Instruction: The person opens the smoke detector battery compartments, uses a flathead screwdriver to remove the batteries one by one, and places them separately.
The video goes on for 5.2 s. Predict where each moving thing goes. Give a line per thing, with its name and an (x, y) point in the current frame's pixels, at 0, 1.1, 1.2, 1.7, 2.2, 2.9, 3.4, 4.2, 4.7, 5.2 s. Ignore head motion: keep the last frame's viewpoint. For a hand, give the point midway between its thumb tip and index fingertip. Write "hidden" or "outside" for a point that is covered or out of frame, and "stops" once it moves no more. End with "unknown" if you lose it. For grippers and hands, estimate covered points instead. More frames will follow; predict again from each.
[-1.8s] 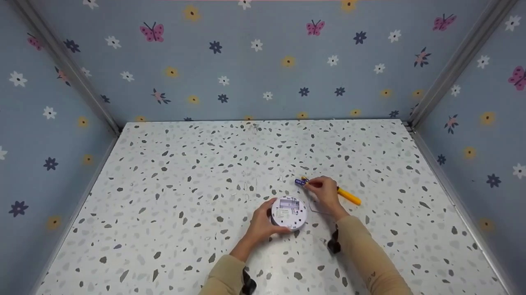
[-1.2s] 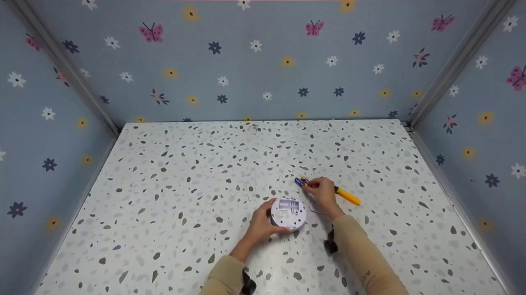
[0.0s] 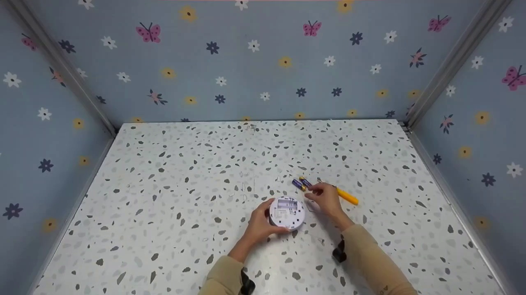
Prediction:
right hand: (301, 188) (309, 200) (310, 200) (311, 200) (311, 201) (311, 200) (313, 200) (311, 201) (309, 202) (306, 204)

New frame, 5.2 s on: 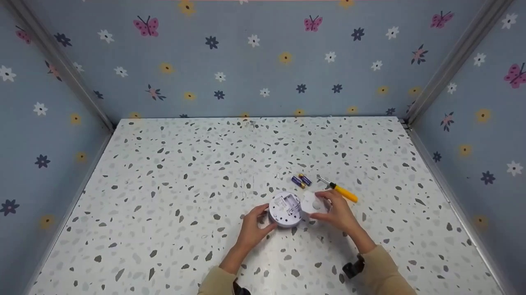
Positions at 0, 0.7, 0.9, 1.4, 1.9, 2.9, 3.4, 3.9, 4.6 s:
white mounting plate: (312, 203) (302, 205) (299, 205) (289, 204) stops
right hand: (306, 201) (295, 202) (293, 202) (284, 200) (279, 202) (277, 203) (279, 203) (288, 193) (292, 190)

